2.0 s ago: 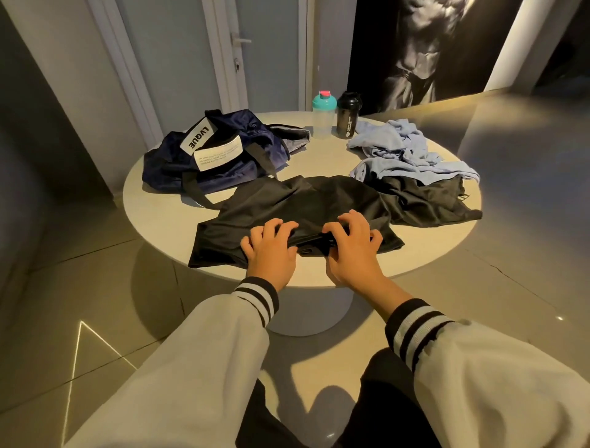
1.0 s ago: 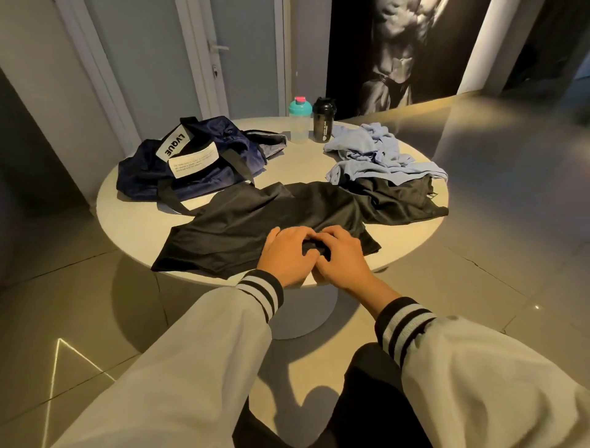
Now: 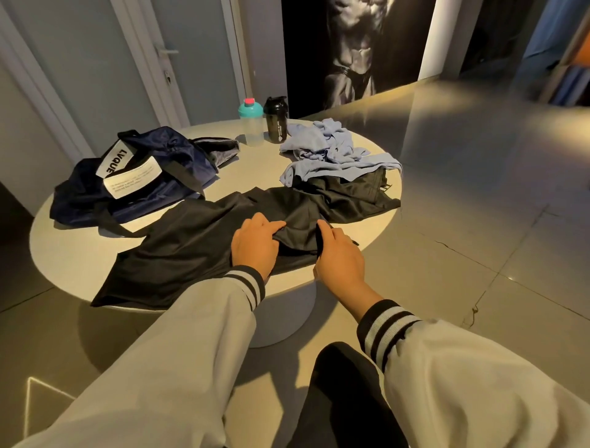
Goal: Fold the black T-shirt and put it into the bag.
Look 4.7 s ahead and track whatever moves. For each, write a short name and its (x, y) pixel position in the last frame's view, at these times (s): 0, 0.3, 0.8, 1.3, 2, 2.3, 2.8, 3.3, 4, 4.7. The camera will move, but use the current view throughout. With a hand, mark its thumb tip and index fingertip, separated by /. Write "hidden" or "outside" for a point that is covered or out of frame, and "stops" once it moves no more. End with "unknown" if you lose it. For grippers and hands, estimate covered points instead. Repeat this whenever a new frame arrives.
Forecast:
black T-shirt: (229, 240) (230, 242) (229, 244) (229, 243) (235, 241) (243, 241) (255, 241) (257, 235) (260, 236) (255, 238)
left hand: (270, 236)/(279, 220) (299, 257)/(296, 230) (286, 253)/(292, 228) (288, 253)/(289, 237) (183, 265)/(180, 255) (175, 256)/(182, 250) (175, 260)/(182, 257) (177, 245)/(179, 235) (176, 239)/(178, 230) (161, 229)/(157, 232)
right hand: (323, 254)/(324, 217) (318, 239)/(319, 221) (315, 235)/(308, 215) (296, 240)/(293, 234) (251, 251)/(248, 239) (189, 245)/(186, 229) (201, 226)/(206, 214) (193, 222)/(183, 211) (187, 231)/(183, 214) (174, 234)/(186, 219)

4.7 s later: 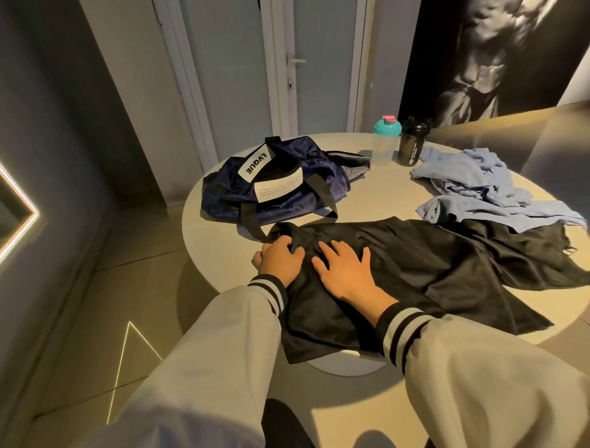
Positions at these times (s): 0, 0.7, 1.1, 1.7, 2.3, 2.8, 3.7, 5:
black T-shirt: (398, 279) (397, 279) (398, 278) (394, 282) (395, 284) (392, 281) (369, 276) (371, 272)
left hand: (299, 244)/(292, 244) (290, 250)/(289, 230) (297, 250)/(288, 230) (310, 285)/(314, 273) (309, 305)/(312, 295) (287, 302)/(302, 286) (347, 306)/(356, 291) (419, 299)/(418, 285)
right hand: (315, 254)/(323, 238) (320, 258)/(320, 244) (317, 257)/(317, 244) (321, 277)/(317, 260) (316, 328)/(315, 310) (317, 302)/(311, 299) (380, 299)/(375, 299) (442, 293)/(441, 265)

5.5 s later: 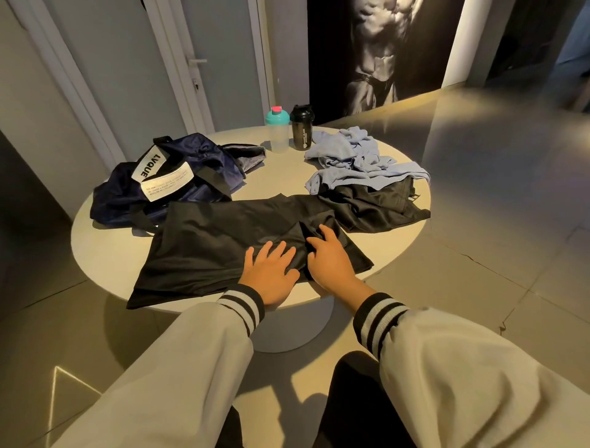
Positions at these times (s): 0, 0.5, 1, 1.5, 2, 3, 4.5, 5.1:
black T-shirt: (249, 244) (233, 248) (235, 247) (242, 244) (241, 243) (247, 245) (245, 247) (249, 250)
left hand: (293, 265)/(292, 243) (266, 263)/(271, 252) (294, 232)/(290, 239) (300, 215)/(294, 207) (308, 218)/(302, 208) (333, 257)/(330, 252) (304, 240)/(296, 226) (300, 210)/(297, 198)
right hand: (311, 251)/(309, 235) (286, 250)/(279, 239) (312, 220)/(313, 211) (310, 200)/(316, 181) (319, 207)/(318, 203) (329, 221)/(323, 214) (337, 230)/(326, 213) (310, 203)/(309, 189)

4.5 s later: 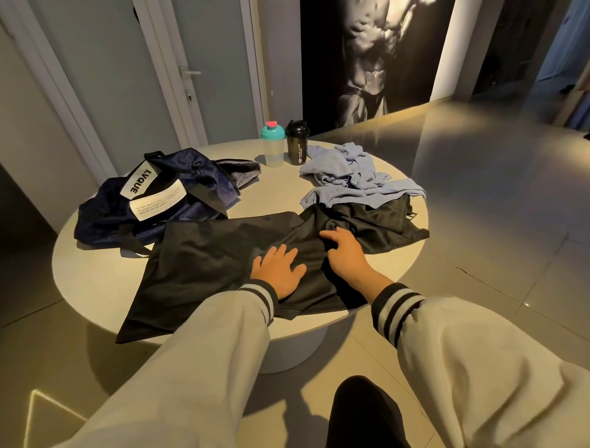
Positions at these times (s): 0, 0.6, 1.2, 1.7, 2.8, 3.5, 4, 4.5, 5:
left hand: (302, 263)/(293, 247) (297, 230)/(293, 217) (285, 221)/(282, 215) (277, 197)/(281, 197) (293, 240)/(294, 236) (317, 297)/(310, 277) (312, 283)/(311, 287) (308, 277)/(311, 274) (307, 268)/(309, 263)
right hand: (335, 252)/(324, 234) (308, 223)/(306, 208) (313, 214)/(319, 193) (307, 208)/(314, 190) (305, 235)/(301, 226) (336, 261)/(326, 256) (325, 266)/(318, 260) (323, 253)/(323, 248) (328, 252)/(322, 244)

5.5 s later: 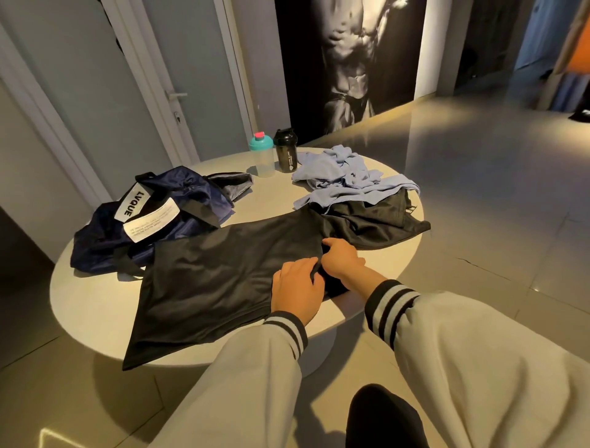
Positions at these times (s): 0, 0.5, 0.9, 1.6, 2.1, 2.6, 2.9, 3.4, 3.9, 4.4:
black T-shirt: (236, 279) (236, 278) (234, 279) (232, 283) (215, 289) (195, 284) (224, 266) (222, 272) (231, 264) (228, 267)
left hand: (317, 271)/(317, 259) (315, 270)/(315, 257) (315, 269)/(316, 257) (300, 286)/(303, 277) (224, 276)/(230, 264) (161, 320)/(170, 338) (207, 301)/(217, 287) (206, 294)/(203, 285) (220, 300)/(227, 281) (247, 302)/(245, 287)
right hand: (327, 256)/(319, 246) (328, 254)/(323, 236) (324, 252)/(319, 237) (328, 264)/(319, 251) (264, 253)/(248, 244) (181, 317)/(156, 297) (248, 283)/(234, 261) (233, 302)/(213, 278) (261, 288)/(252, 282) (265, 294)/(263, 284)

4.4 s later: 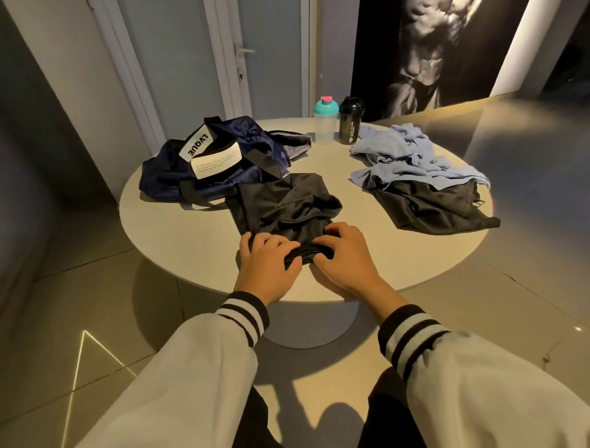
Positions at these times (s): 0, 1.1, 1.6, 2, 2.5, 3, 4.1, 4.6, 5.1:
black T-shirt: (286, 216) (315, 227) (310, 228) (305, 226) (310, 228) (312, 230) (313, 233) (313, 231) (314, 228)
left hand: (298, 253)/(298, 240) (290, 214)/(295, 205) (295, 213)/(296, 204) (278, 212)/(277, 197) (284, 207)/(281, 197) (272, 207)/(272, 202) (263, 187)/(258, 185) (264, 196)/(270, 187) (295, 230)/(289, 216)
right hand: (317, 250)/(314, 241) (332, 223)/(343, 208) (316, 193)/(322, 176) (283, 188)/(281, 177) (312, 199)/(308, 191) (314, 202)/(310, 194) (296, 214)/(298, 200) (295, 220)/(297, 201) (301, 236)/(296, 226)

